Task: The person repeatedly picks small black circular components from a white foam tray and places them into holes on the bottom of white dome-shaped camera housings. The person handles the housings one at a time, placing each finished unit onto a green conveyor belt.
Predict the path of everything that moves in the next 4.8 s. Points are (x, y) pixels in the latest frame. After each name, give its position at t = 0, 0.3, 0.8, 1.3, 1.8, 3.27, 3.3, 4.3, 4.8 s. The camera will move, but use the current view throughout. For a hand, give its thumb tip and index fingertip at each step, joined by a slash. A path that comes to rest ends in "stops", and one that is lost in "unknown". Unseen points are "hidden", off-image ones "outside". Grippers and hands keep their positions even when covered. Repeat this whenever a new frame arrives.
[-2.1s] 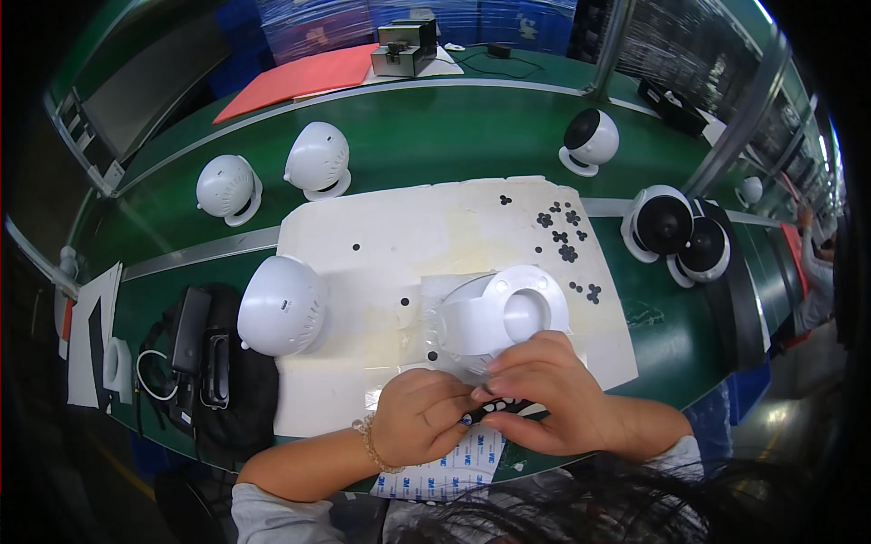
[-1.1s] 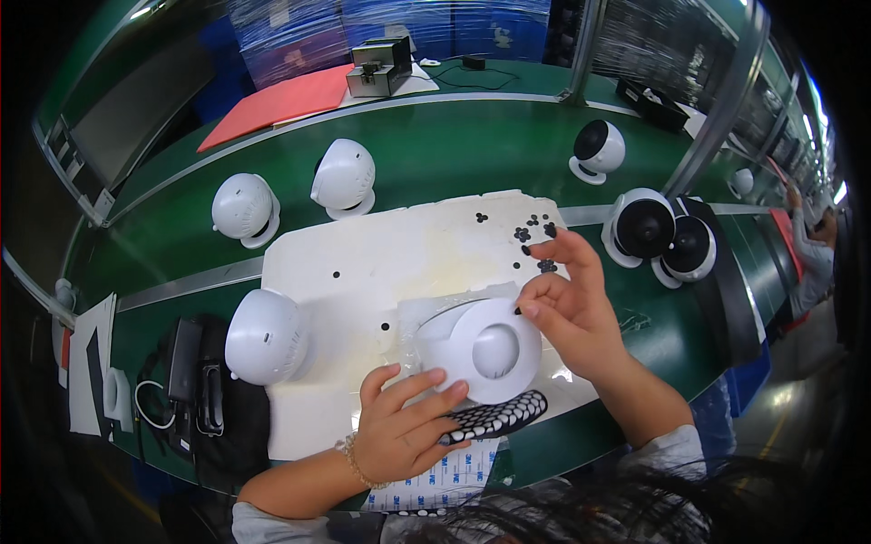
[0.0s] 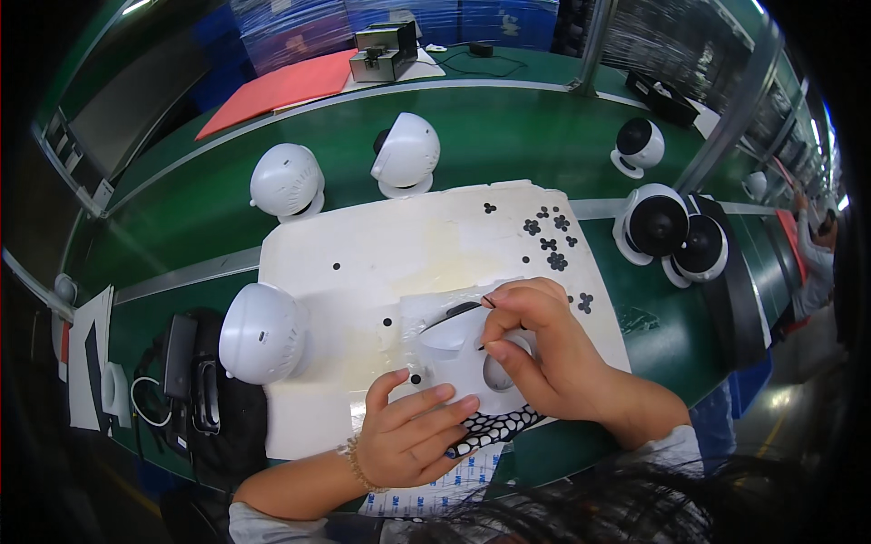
white dome camera housing: (471, 348) (465, 350) (473, 353) (467, 354) (456, 360) (370, 225) (361, 201) (493, 140) (493, 140)
white dome camera housing: (406, 154) (406, 154) (406, 154) (406, 154) (406, 154) (406, 154) (406, 154) (593, 153) (623, 224)
white dome camera housing: (287, 181) (287, 181) (287, 181) (287, 181) (287, 181) (287, 181) (287, 181) (510, 136) (527, 109)
sheet of black adhesive dots: (490, 430) (490, 431) (490, 423) (478, 423) (475, 422) (471, 432) (474, 431) (437, 445) (437, 445)
left hand: (461, 448)/(457, 430) (461, 450)/(457, 433) (461, 445)/(452, 429) (454, 434)/(446, 428) (441, 438)/(430, 431) (421, 453)/(425, 448) (426, 452)/(431, 447) (523, 175)/(512, 111) (535, 146)/(532, 89)
right hand: (500, 348)/(489, 299) (499, 348)/(487, 310) (518, 385)/(512, 373) (500, 401)/(499, 399) (488, 447)/(490, 418) (421, 272)/(408, 246) (405, 250)/(388, 224) (582, 152)/(623, 140) (632, 241)/(665, 208)

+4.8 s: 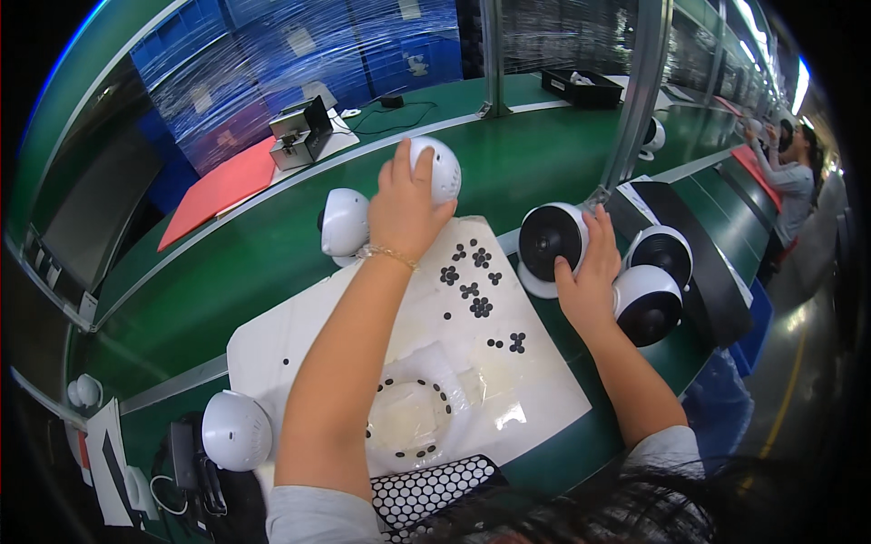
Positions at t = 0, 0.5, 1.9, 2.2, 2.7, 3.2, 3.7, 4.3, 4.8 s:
white dome camera housing: (430, 171) (376, 335) (386, 415) stops
sheet of black adhesive dots: (433, 492) (433, 492) (426, 443) (421, 445) (406, 473) (409, 485) (395, 491) (406, 490) (395, 494)
left hand: (448, 203)/(428, 152) (397, 427)/(238, 332) (380, 465)/(369, 463) (374, 468)/(361, 459) (384, 498)/(365, 487) (388, 500)/(383, 490) (380, 508)/(375, 488) (383, 508)/(371, 499) (384, 514)/(374, 497)
right hand: (568, 259)/(590, 216) (454, 408)/(429, 288) (390, 512)/(372, 503) (388, 514)/(371, 509) (415, 496)/(372, 462) (416, 491)/(372, 447) (419, 508)/(392, 510) (428, 499)/(376, 461) (398, 527)/(410, 495)

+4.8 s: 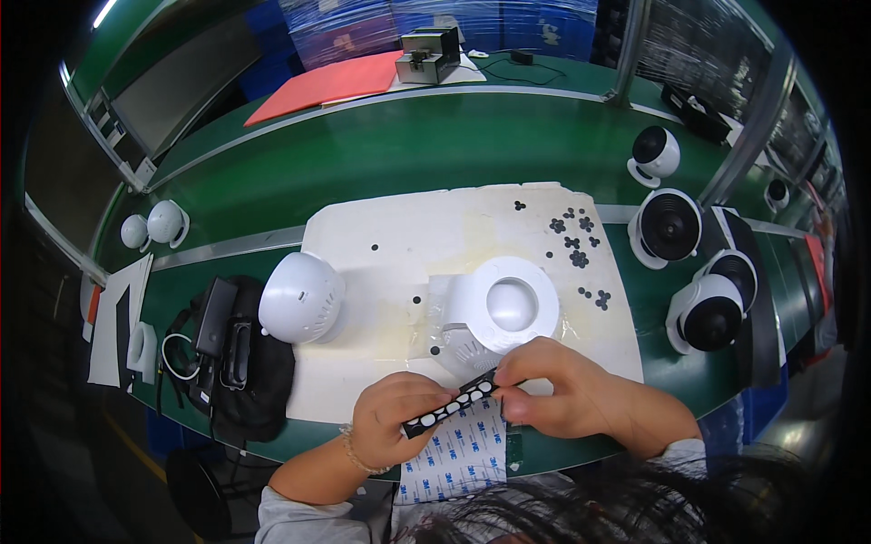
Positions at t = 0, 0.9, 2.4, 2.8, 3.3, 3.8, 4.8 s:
white dome camera housing: (498, 309) (498, 309) (504, 324) (491, 322) stops
sheet of black adhesive dots: (463, 400) (466, 395) (496, 400) stops
left hand: (442, 419)/(449, 395) (432, 417)/(445, 394) (454, 423)/(469, 400) (459, 422)/(474, 401) (453, 416)/(471, 396) stops
right hand: (493, 422)/(500, 396) (506, 436)/(482, 430) (556, 312)/(537, 282) (516, 308)/(503, 261) (525, 327)/(506, 299) (518, 367)/(521, 362) (504, 308)/(496, 295)

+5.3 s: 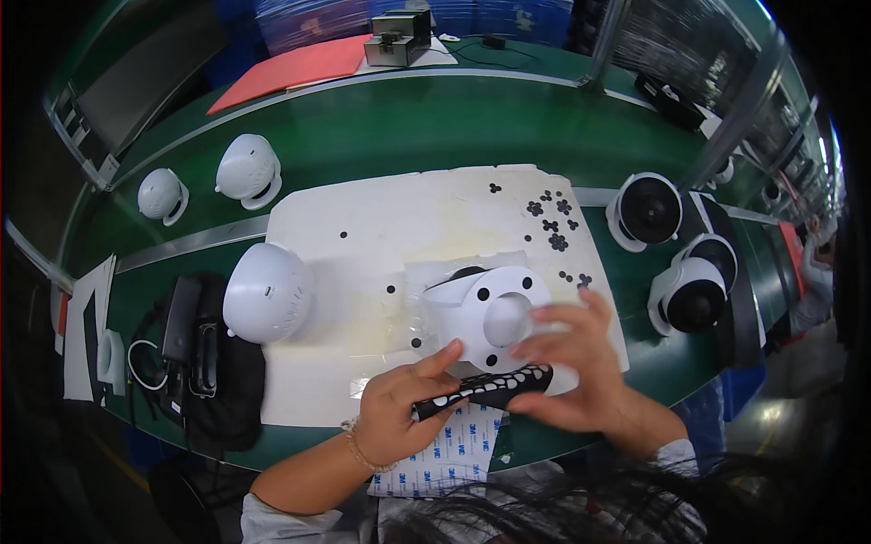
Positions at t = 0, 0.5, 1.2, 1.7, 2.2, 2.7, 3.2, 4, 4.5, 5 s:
white dome camera housing: (487, 316) (500, 320) (499, 317) (514, 204) (672, 146) stops
white dome camera housing: (248, 169) (248, 169) (248, 169) (248, 169) (248, 169) (406, 135) (475, 315) (489, 309) stops
sheet of black adhesive dots: (485, 389) (483, 389) (487, 384) (486, 400) (487, 405) (487, 411) (465, 396) (452, 391) (453, 399) (459, 397)
left hand: (444, 400)/(446, 389) (450, 396)/(446, 387) (443, 397)/(446, 387) (446, 429)/(453, 411) (454, 430)/(497, 412) (452, 429)/(495, 415) (433, 420)/(452, 387) (414, 410)/(430, 382) (415, 413)/(436, 388) (419, 406)/(429, 387)
right hand: (519, 391)/(531, 354) (522, 399)/(526, 394) (543, 361)/(544, 340) (579, 200)/(559, 196) (402, 205)/(399, 192) (444, 140)/(452, 132) (544, 302)/(530, 286) (541, 409)/(551, 385) (530, 386)/(533, 365) (514, 390)/(553, 372)

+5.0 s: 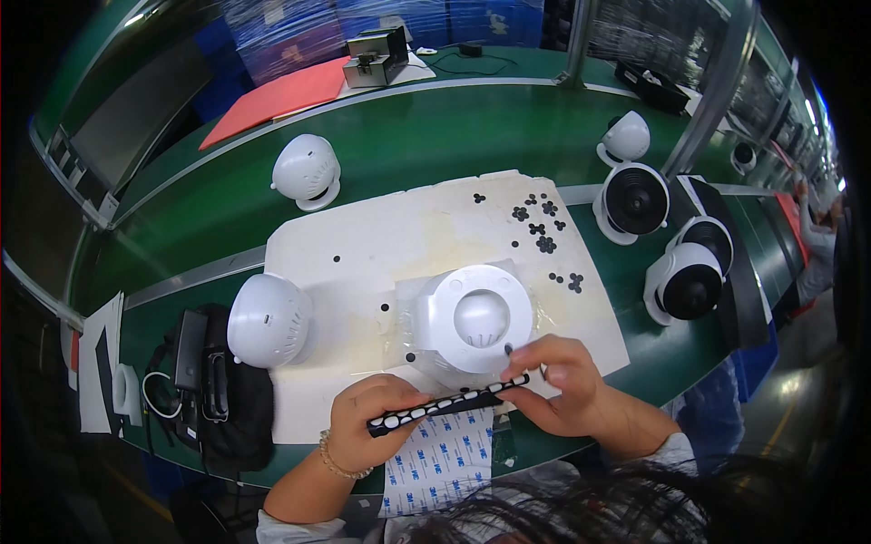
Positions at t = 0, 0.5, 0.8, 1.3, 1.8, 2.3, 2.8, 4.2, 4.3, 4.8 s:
white dome camera housing: (471, 318) (471, 318) (469, 315) (471, 317) (466, 317) (459, 315) (448, 314) (456, 317) stops
sheet of black adhesive dots: (452, 404) (448, 400) (459, 391) (466, 405) (470, 404) (467, 404) (464, 403) (460, 400) (454, 402) (467, 394)
left hand: (418, 416)/(424, 397) (424, 412)/(426, 395) (428, 405)/(433, 387) (431, 424)/(438, 407) (430, 425)/(444, 406) (428, 422)/(446, 402) (431, 417)/(443, 399) (434, 410)/(441, 394) stops
right hand: (506, 394)/(533, 374) (509, 433)/(500, 402) (540, 298)/(564, 215) (529, 297)/(539, 214) (485, 303)/(482, 225) (479, 308)/(472, 236) (500, 356)/(497, 347) (502, 394)/(504, 383) (502, 393)/(504, 383) (525, 356)/(524, 350)

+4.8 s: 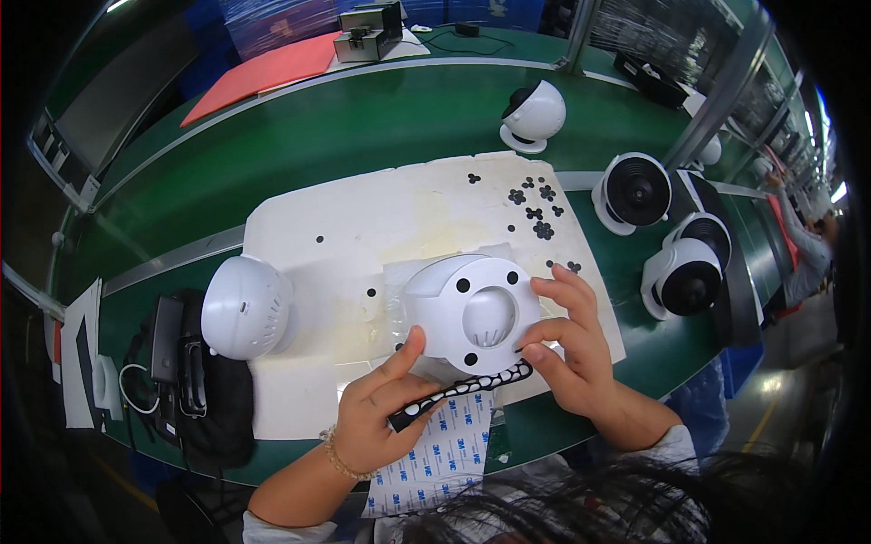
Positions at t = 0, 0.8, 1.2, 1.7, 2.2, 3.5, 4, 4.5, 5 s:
white dome camera housing: (471, 310) (465, 258) (462, 98) (500, 99) stops
white dome camera housing: (533, 114) (533, 114) (533, 114) (582, 110) (467, 311) (468, 307) (464, 305) (469, 317) (469, 309)
sheet of black adhesive dots: (463, 390) (459, 402) (465, 401) (464, 392) (463, 404) (444, 393) (464, 388) (465, 408) (461, 410)
left hand: (432, 404)/(433, 388) (424, 424)/(428, 403) (426, 429)/(433, 405) (435, 427)/(444, 384) (429, 430)/(436, 408) (421, 409)/(411, 404) (426, 411)/(438, 390) (429, 423)/(440, 405) (425, 421)/(441, 405)
right hand: (526, 351)/(525, 344) (537, 275)/(518, 253) (469, 155)/(462, 145) (566, 144)/(574, 136) (492, 270)/(488, 245) (479, 446)/(455, 452) (520, 319)/(535, 272) (517, 281)/(527, 195) (523, 277)/(543, 221)

